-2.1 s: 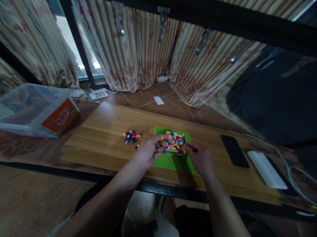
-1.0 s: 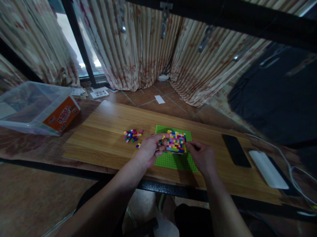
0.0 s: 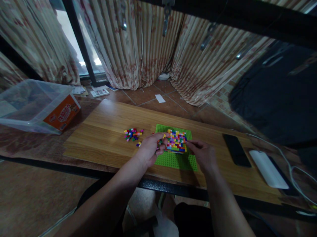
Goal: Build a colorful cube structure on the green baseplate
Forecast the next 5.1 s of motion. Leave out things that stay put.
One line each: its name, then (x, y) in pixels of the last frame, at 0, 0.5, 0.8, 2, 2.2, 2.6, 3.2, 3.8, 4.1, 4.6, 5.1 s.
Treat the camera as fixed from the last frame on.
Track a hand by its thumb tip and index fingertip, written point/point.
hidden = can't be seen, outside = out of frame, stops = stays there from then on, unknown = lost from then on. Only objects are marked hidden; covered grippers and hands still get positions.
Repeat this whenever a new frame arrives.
handful of small colorful bricks: (161, 142) (163, 145) (166, 149) (152, 141) (153, 141) (153, 140) (159, 138) (159, 139) (155, 142) hidden hidden
small yellow brick: hidden hidden (174, 143) (186, 143) (187, 142) (185, 142) hidden hidden hidden hidden hidden
left hand: (166, 136)/(169, 136) (170, 137)/(173, 137) (176, 140)/(179, 142) (153, 135)/(152, 130) (154, 135)/(155, 130) (155, 134)/(156, 130) (153, 126)/(164, 125) (152, 124)/(165, 125) (156, 130)/(161, 130) (175, 145)/(179, 143) (182, 154)/(184, 144)
right hand: (185, 142)/(186, 142) (186, 141)/(188, 143) (180, 145)/(177, 140) (187, 143)/(185, 145) (187, 143)/(186, 144) (186, 143)/(186, 143) (188, 141)/(188, 141) (164, 145)/(163, 144) (180, 141)/(177, 142) (185, 144)/(182, 145) (186, 141)/(185, 143)

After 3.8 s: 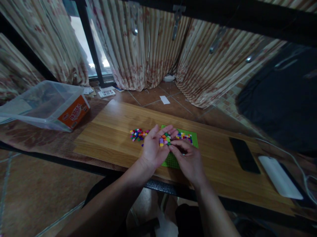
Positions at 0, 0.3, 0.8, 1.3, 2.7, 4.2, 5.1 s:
handful of small colorful bricks: (165, 140) (161, 143) hidden hidden (168, 145) hidden hidden
left hand: (159, 125)/(171, 126) (162, 131)/(167, 131) (181, 146)/(185, 145) (187, 156)/(189, 146) (168, 132)/(177, 134) (185, 141)/(181, 144) (171, 132)/(167, 136)
right hand: (170, 147)/(168, 145) (186, 143)/(183, 143) (190, 146)/(188, 147) (192, 144)/(191, 145) (189, 141)/(187, 142) (185, 144)/(182, 140) (189, 143)/(187, 142)

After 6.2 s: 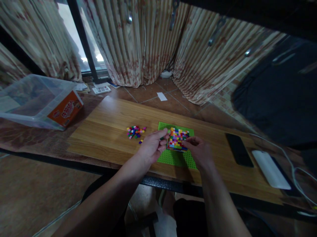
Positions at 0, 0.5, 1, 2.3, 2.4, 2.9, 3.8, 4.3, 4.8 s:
handful of small colorful bricks: hidden hidden hidden (155, 136) (156, 137) (156, 136) (162, 138) stops
left hand: (170, 130)/(167, 134) (173, 134)/(171, 139) (176, 136)/(177, 140) (159, 131)/(158, 128) (159, 130)/(158, 128) (160, 130)/(161, 127) (161, 124)/(170, 128) (161, 126)/(170, 127) (161, 127)/(168, 127)
right hand: (181, 140)/(184, 142) (192, 137)/(191, 138) (183, 140)/(179, 138) (181, 140)/(182, 139) (181, 140)/(182, 139) (181, 139)/(183, 139) (168, 143)/(166, 141) (171, 141)/(170, 142) (173, 141)/(168, 141)

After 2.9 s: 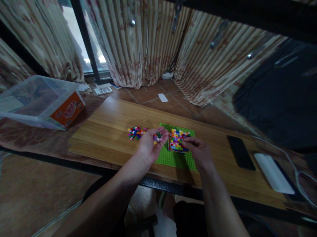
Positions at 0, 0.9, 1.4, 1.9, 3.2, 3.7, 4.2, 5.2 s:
handful of small colorful bricks: (157, 138) (163, 139) (164, 139) (163, 139) (161, 140) (161, 141) (161, 140) (159, 139)
left hand: (161, 131)/(162, 128) (163, 125)/(172, 129) (163, 127)/(172, 128) (162, 128)/(170, 129) (164, 134)/(167, 131) (165, 131)/(167, 134) (174, 131)/(173, 144) (161, 136)/(160, 130)
right hand: (183, 141)/(184, 140) (169, 144)/(167, 143) (173, 143)/(171, 144) (174, 143)/(169, 143) (181, 141)/(178, 142) (182, 141)/(179, 142) (177, 142)/(174, 138) (177, 142)/(176, 142)

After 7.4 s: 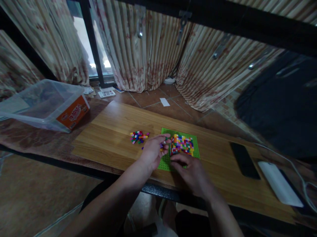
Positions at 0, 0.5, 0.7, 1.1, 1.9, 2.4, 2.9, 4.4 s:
handful of small colorful bricks: (163, 145) (165, 149) (165, 149) (165, 149) (166, 152) (169, 152) (170, 153) hidden
left hand: (167, 139)/(171, 136) (172, 141)/(173, 140) (171, 141)/(174, 140) (173, 141)/(174, 141) (174, 142)/(174, 141) (182, 141)/(175, 146) (178, 140)/(177, 147) (176, 148)/(178, 150)
right hand: (174, 163)/(170, 162) (181, 148)/(179, 146) (180, 147)/(178, 146) (181, 147)/(178, 147) (184, 151)/(180, 146) (179, 146)/(177, 141) (184, 145)/(179, 142) (184, 147)/(177, 146)

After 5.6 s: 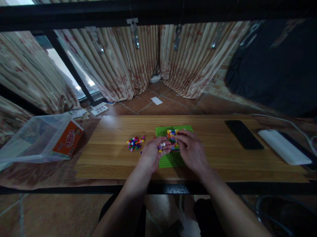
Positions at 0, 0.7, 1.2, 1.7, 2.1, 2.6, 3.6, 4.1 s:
left hand: (164, 137)/(167, 139) (165, 138)/(167, 139) (171, 139)/(169, 143) (168, 136)/(169, 145) (166, 142)/(171, 147) (168, 144)/(175, 147) (171, 146)/(177, 150) (154, 133)/(162, 135)
right hand: (180, 140)/(172, 138) (169, 145)/(165, 144) (173, 142)/(169, 138) (174, 141)/(172, 140) (172, 143)/(171, 142) (173, 141)/(172, 141) (174, 140)/(173, 141) (170, 142)/(166, 140)

